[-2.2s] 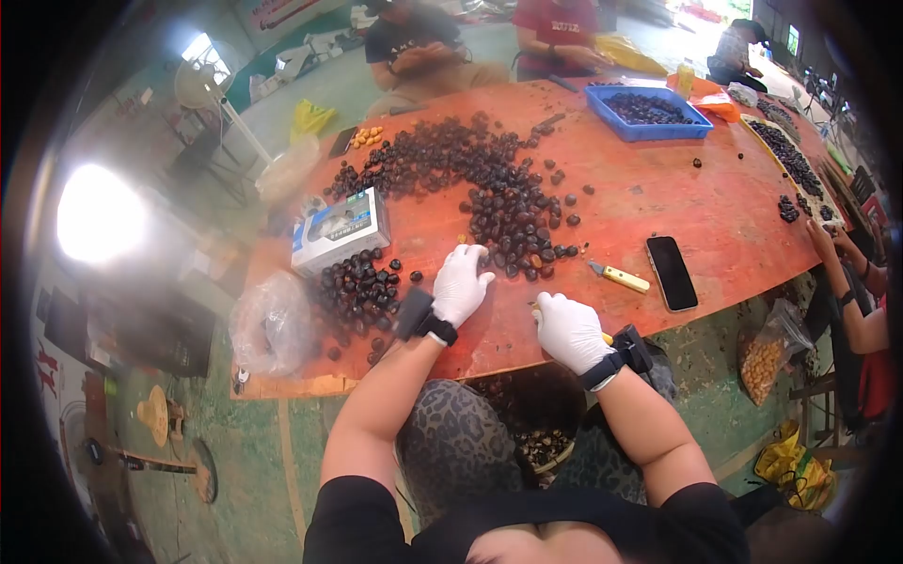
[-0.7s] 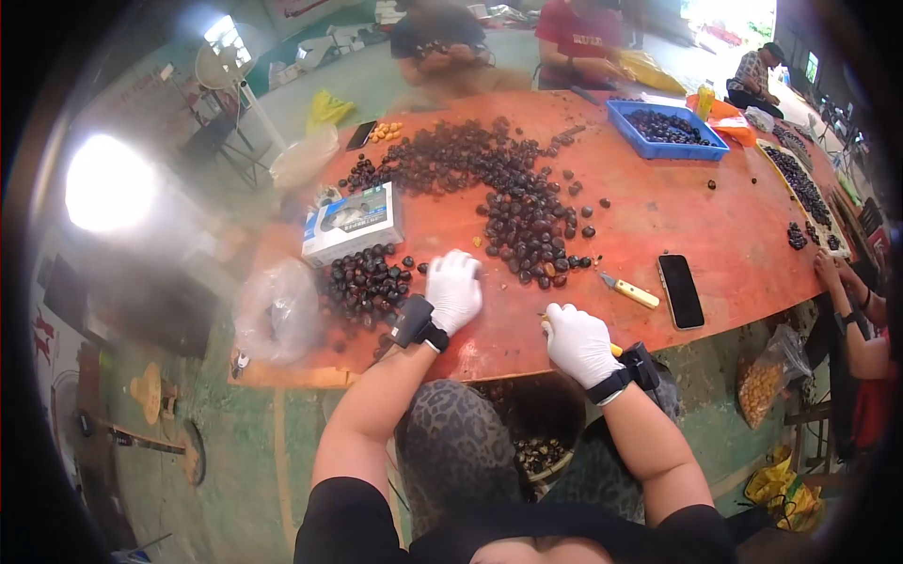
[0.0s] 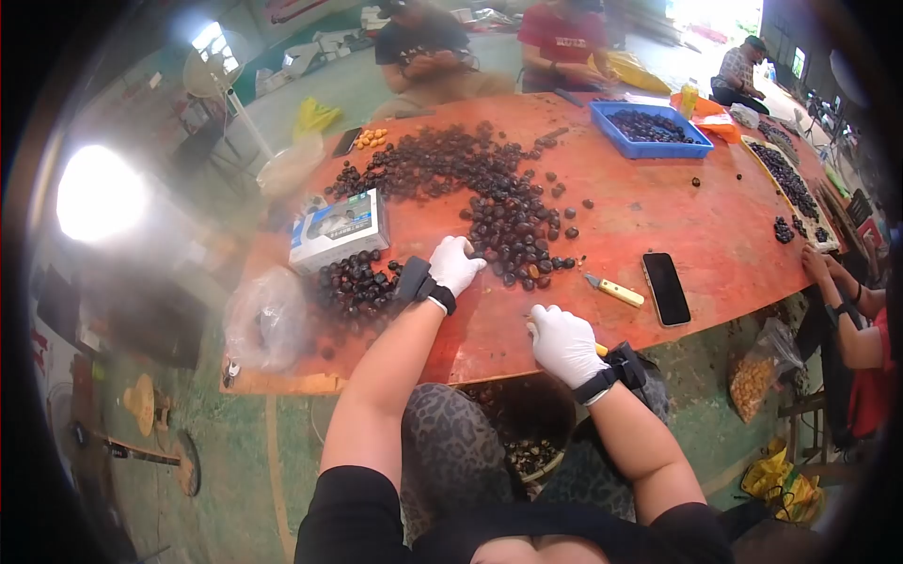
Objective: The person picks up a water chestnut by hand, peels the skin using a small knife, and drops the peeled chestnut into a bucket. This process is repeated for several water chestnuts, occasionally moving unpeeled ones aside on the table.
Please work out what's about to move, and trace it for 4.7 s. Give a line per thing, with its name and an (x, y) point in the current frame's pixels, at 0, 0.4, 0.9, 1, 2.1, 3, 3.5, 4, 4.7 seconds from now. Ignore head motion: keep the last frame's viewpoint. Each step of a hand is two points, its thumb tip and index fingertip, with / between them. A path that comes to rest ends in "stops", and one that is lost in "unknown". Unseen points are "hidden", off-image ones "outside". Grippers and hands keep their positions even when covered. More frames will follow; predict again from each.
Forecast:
dark water chestnut: (473, 255) (507, 320) (505, 322) (505, 322) hidden hidden hidden hidden hidden
dark water chestnut: hidden hidden hidden hidden (509, 291) (515, 316) hidden hidden hidden
dark water chestnut: hidden hidden hidden hidden hidden hidden (491, 270) (517, 316) (516, 317)
left hand: (481, 264)/(465, 255) (507, 332)/(505, 315) (507, 333)/(502, 318) (508, 333)/(501, 318) (514, 303)/(510, 287) (516, 325)/(509, 312) (493, 280)/(485, 266) (516, 326)/(517, 310) (511, 322)/(508, 313)

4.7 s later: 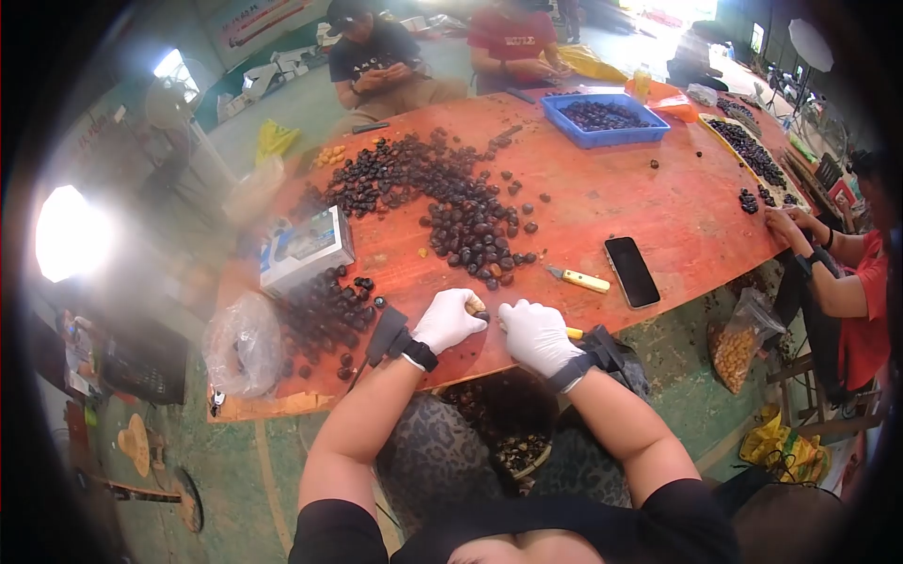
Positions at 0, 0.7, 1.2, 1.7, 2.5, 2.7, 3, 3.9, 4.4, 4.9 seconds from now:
dark water chestnut: hidden (484, 285) (482, 310) (482, 315) hidden hidden hidden hidden hidden hidden
dark water chestnut: hidden hidden hidden hidden hidden (484, 276) (485, 293) (481, 313) (482, 315) hidden
left hand: (478, 322)/(474, 313) (488, 293)/(482, 283) (482, 317)/(485, 304) (480, 324)/(478, 311) (437, 300)/(436, 280) (481, 287)/(482, 267) (487, 301)/(492, 284) (482, 323)/(479, 312) (479, 322)/(474, 313) (456, 282)/(441, 269)

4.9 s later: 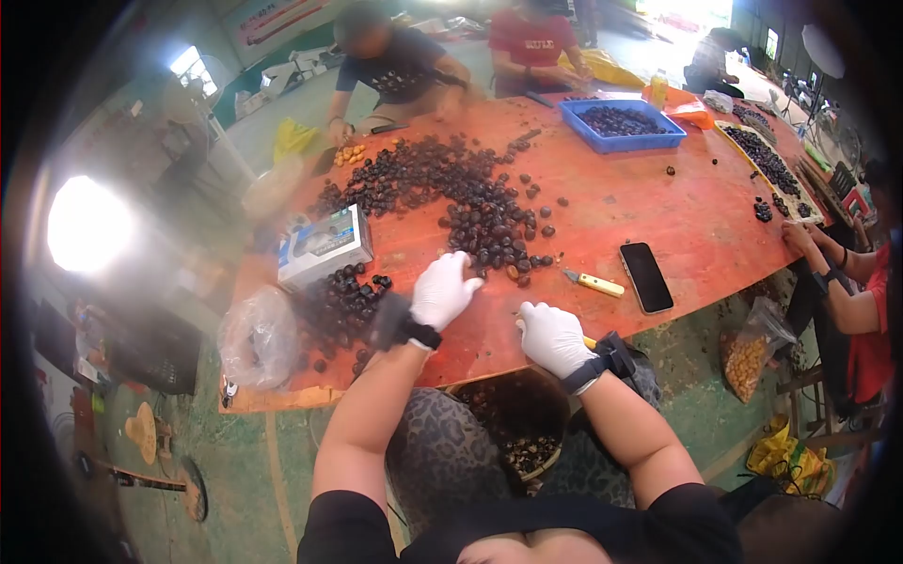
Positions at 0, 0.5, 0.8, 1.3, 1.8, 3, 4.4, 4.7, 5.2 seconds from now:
dark water chestnut: hidden (501, 315) (501, 314) (502, 315) hidden (436, 308) hidden hidden hidden
dark water chestnut: hidden hidden hidden hidden hidden hidden (519, 288) (499, 317) (496, 319)
left hand: (473, 282)/(459, 270) (502, 324)/(504, 310) (499, 324)/(500, 310) (502, 326)/(495, 311) (429, 308)/(431, 305) (500, 317)/(505, 302) (518, 297)/(519, 284) (502, 328)/(505, 315) (497, 328)/(494, 317)
right hand: (521, 325)/(529, 321) (524, 322)/(531, 316) (517, 327)/(521, 320) (516, 324)/(523, 319) (526, 326)/(533, 320) (515, 319)/(521, 311) (540, 313)/(547, 309) (525, 321)/(532, 313) (511, 325)/(515, 318)

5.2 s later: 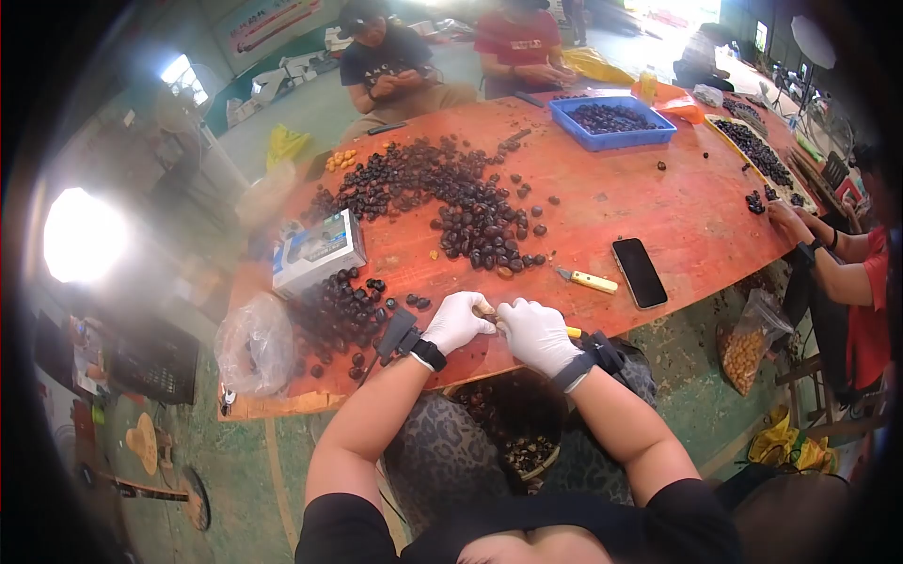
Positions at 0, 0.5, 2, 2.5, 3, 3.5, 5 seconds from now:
small yellow-handled knife: (538, 324) (536, 329) (584, 227) (542, 278) (542, 280) (528, 298) (685, 228)
left hand: (491, 328)/(488, 317) (493, 331)/(480, 318) (478, 226)/(465, 206) (489, 249)/(483, 228) (494, 241)/(478, 208) (500, 218)/(498, 214) (455, 276)/(464, 254)
right hand: (505, 325)/(508, 317) (507, 327)/(509, 320) (572, 230)/(571, 216) (521, 280)/(509, 266) (526, 286)/(508, 269) (515, 302)/(496, 290) (672, 230)/(666, 210)

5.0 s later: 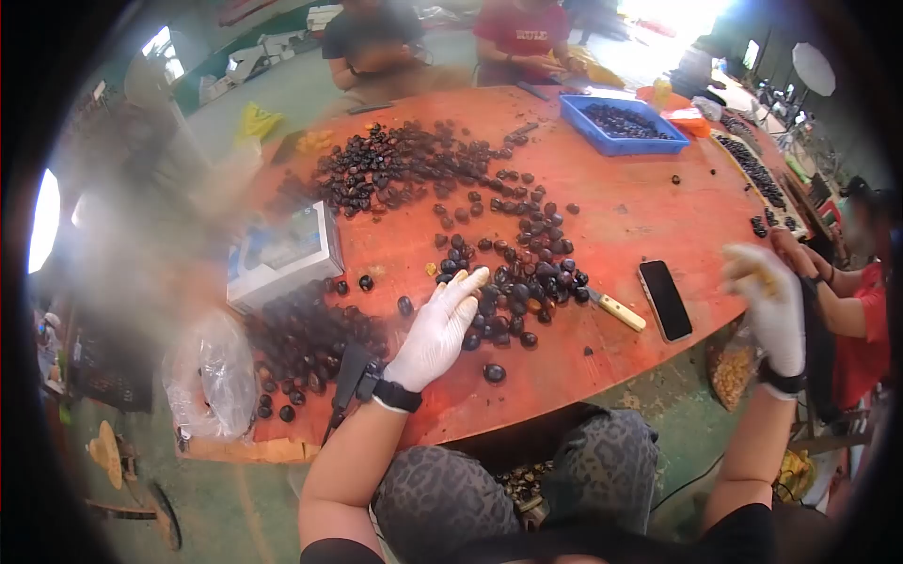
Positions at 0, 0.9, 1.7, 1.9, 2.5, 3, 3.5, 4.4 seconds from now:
small yellow-handled knife: (759, 276) (607, 227) (549, 359) (554, 363) (547, 369) (545, 370) (541, 370) (556, 375)
left hand: (473, 304)/(483, 274) (426, 332)/(406, 318) (476, 375)/(480, 356) (487, 384)/(487, 362) (483, 388)/(476, 368) (483, 387)/(477, 370) (485, 389)/(473, 372) (441, 340)/(426, 312)
right hand: (747, 277)/(739, 251) (617, 252)/(607, 225) (538, 370)/(516, 347) (543, 373)/(535, 362) (523, 380)/(531, 369) (527, 376)/(526, 368) (520, 378)/(519, 368) (526, 381)/(534, 373)

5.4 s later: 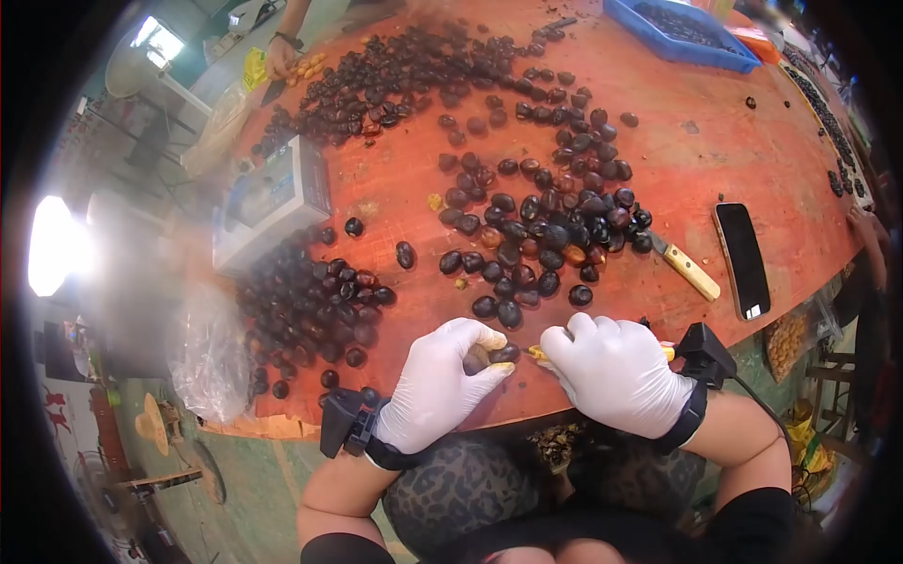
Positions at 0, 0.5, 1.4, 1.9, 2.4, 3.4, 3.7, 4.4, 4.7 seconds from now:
small yellow-handled knife: (595, 352) (596, 358) (596, 361) (589, 359) (614, 359) (610, 353) (610, 355) (594, 352) (607, 356)
dark water chestnut: (504, 354) (495, 354) (378, 341) stops
dark water chestnut: (405, 255) (405, 255) (502, 357) (502, 359) (472, 353) (407, 320) stops
dark water chestnut: (509, 313) (509, 313) (509, 313) (509, 313) (509, 313) (510, 321) (521, 350) stops
left hand: (505, 370)/(494, 347) (490, 365)/(475, 344) (504, 372)/(505, 347) (507, 371)/(494, 349) (473, 362)/(469, 342) (510, 337)/(507, 306) (519, 369)/(528, 334) (521, 369)/(512, 340) (522, 367)/(507, 343)
right hand: (566, 359)/(567, 350) (562, 361)/(570, 353) (562, 366)/(566, 358) (559, 362)/(560, 357) (576, 359)/(588, 347) (563, 360)/(588, 341) (567, 363)/(585, 347) (559, 363)/(563, 351) (570, 360)/(578, 351)

